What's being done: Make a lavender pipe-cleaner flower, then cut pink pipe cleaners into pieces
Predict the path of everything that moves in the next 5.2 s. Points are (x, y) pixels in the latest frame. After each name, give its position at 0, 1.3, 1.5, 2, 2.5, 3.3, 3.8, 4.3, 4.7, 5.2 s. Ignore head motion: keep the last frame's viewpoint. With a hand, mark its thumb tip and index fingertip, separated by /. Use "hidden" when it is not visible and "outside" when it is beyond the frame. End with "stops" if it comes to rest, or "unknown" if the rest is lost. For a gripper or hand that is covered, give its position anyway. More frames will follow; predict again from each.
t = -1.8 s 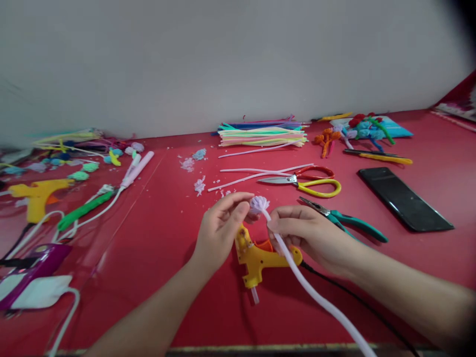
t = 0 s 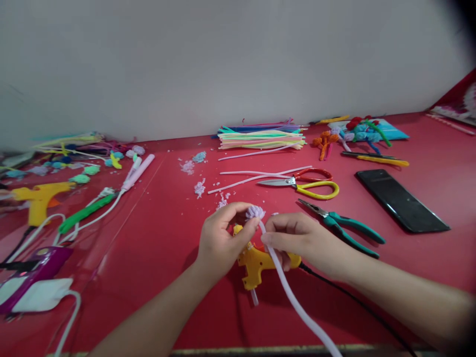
lavender pipe-cleaner flower with stem: (255, 213) (258, 211) (259, 211) (255, 201) (215, 188) (263, 206) (274, 202) (250, 187) (242, 189) (237, 192)
teal-handled needle-nose pliers: (332, 220) (332, 220) (332, 220) (332, 220) (332, 220) (332, 220) (336, 209) (311, 173) (300, 210) (296, 217)
left hand: (256, 220)/(255, 211) (256, 219)/(259, 203) (257, 221)/(261, 200) (242, 200)/(255, 212) (215, 195)/(220, 184) (258, 211)/(262, 194) (271, 215)/(273, 188) (244, 190)/(245, 176) (239, 198)/(235, 181) (239, 201)/(234, 179)
right hand: (261, 238)/(274, 252) (268, 229)/(266, 248) (269, 228)/(265, 250) (269, 217)/(263, 238) (282, 204)/(291, 202) (335, 221)/(337, 215) (346, 212)/(330, 215) (316, 188)/(308, 195) (304, 230)/(291, 229) (299, 236)/(303, 240)

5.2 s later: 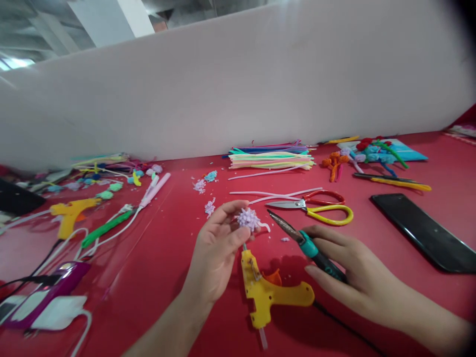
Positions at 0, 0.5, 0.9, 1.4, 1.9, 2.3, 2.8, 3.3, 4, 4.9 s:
teal-handled needle-nose pliers: (309, 246) (308, 246) (307, 246) (307, 247) (307, 245) (307, 243) (308, 234) (307, 243) stops
left hand: (250, 229)/(246, 207) (252, 231)/(246, 212) (252, 230)/(245, 213) (254, 232)/(247, 214) (256, 233)/(249, 216) (255, 231)/(248, 216) (251, 228)/(246, 213) (250, 227)/(243, 210) (254, 230)/(249, 213) (256, 232)/(247, 217)
right hand: (312, 268)/(317, 274) (313, 271)/(320, 278) (313, 270)/(320, 277) (313, 269)/(319, 275) (313, 264)/(314, 265) (311, 259)/(313, 259) (314, 254)/(317, 250) (312, 266)/(314, 268) (313, 262)/(313, 263) (313, 257)/(315, 259)

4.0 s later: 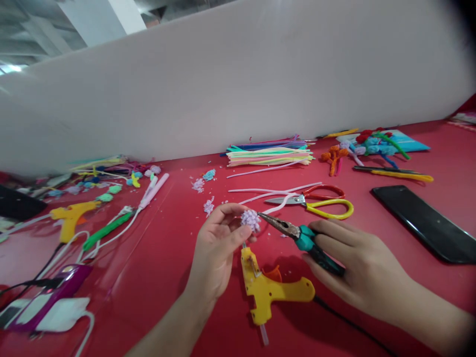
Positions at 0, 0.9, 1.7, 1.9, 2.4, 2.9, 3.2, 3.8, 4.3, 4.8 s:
left hand: (251, 227)/(245, 211) (252, 229)/(243, 214) (244, 226)/(237, 210) (240, 223)/(239, 211) (247, 227)/(241, 214) (247, 227)/(243, 214) (248, 227)/(243, 215) (240, 220)/(237, 208) (245, 225)/(241, 211) (248, 226)/(243, 213)

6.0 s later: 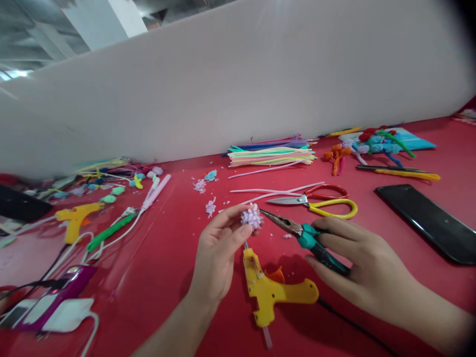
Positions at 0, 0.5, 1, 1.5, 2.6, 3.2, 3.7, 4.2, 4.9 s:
right hand: (315, 259)/(315, 260) (315, 258)/(314, 260) (316, 253)/(318, 255) (315, 250)/(317, 247) (315, 257)/(314, 261) (316, 253)/(315, 254) unknown

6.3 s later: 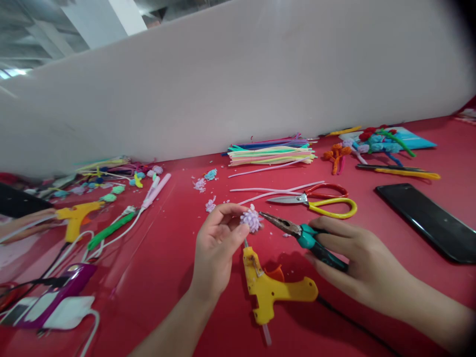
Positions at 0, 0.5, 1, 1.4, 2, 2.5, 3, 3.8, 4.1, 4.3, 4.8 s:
right hand: (316, 255)/(319, 263) (315, 255)/(320, 263) (313, 258)/(318, 264) (316, 252)/(314, 253) (315, 252)/(316, 249) (314, 257)/(316, 264) (315, 257)/(315, 263) (316, 249)/(318, 252) (313, 256)/(311, 258) (311, 258)/(311, 262) (313, 258)/(312, 262)

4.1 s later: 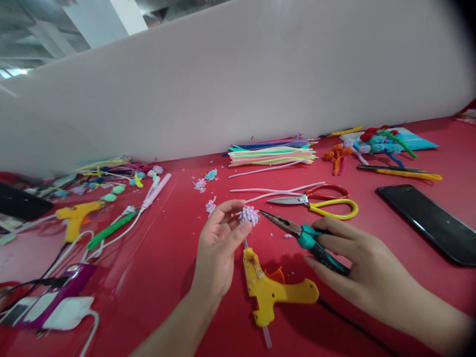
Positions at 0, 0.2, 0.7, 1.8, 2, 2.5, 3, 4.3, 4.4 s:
right hand: (314, 258)/(312, 260) (312, 260)/(312, 264) (314, 260)/(313, 264) (314, 257)/(319, 265) (311, 262)/(320, 275) (310, 263)/(320, 275) (314, 261)/(313, 268) (311, 249)/(305, 245) (310, 248)/(305, 243)

